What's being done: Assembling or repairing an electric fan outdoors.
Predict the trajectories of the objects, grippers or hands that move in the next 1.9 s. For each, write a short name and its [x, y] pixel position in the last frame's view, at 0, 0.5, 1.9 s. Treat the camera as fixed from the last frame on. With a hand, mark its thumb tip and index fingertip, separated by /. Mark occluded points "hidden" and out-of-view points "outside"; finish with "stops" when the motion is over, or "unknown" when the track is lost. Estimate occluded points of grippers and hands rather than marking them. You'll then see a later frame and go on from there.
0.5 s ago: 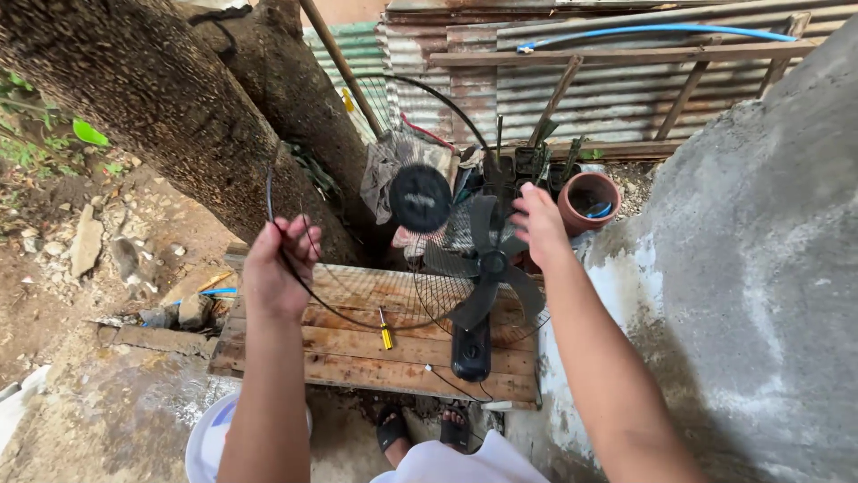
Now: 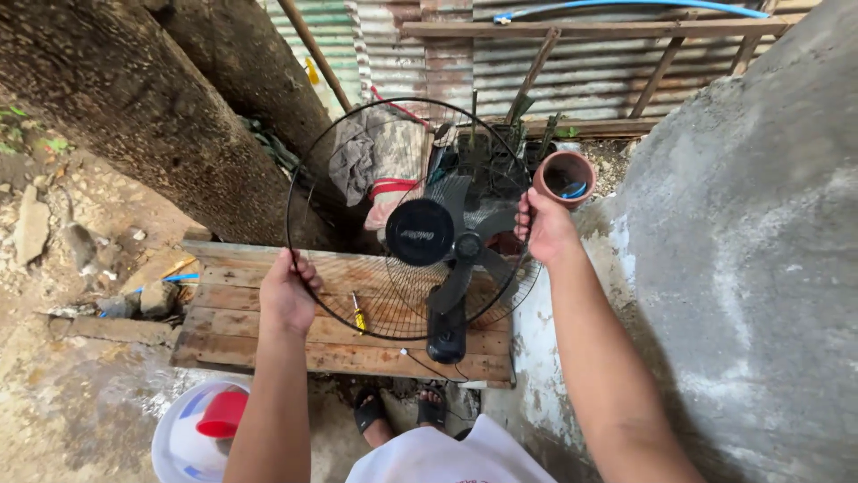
black wire front fan grille: [410, 223] [419, 205] [382, 156]
left hand: [285, 249]/[296, 254] [291, 218]/[301, 221] [415, 125]/[401, 132]
right hand: [531, 187]/[528, 196] [543, 186]/[538, 195] [458, 122]/[456, 129]

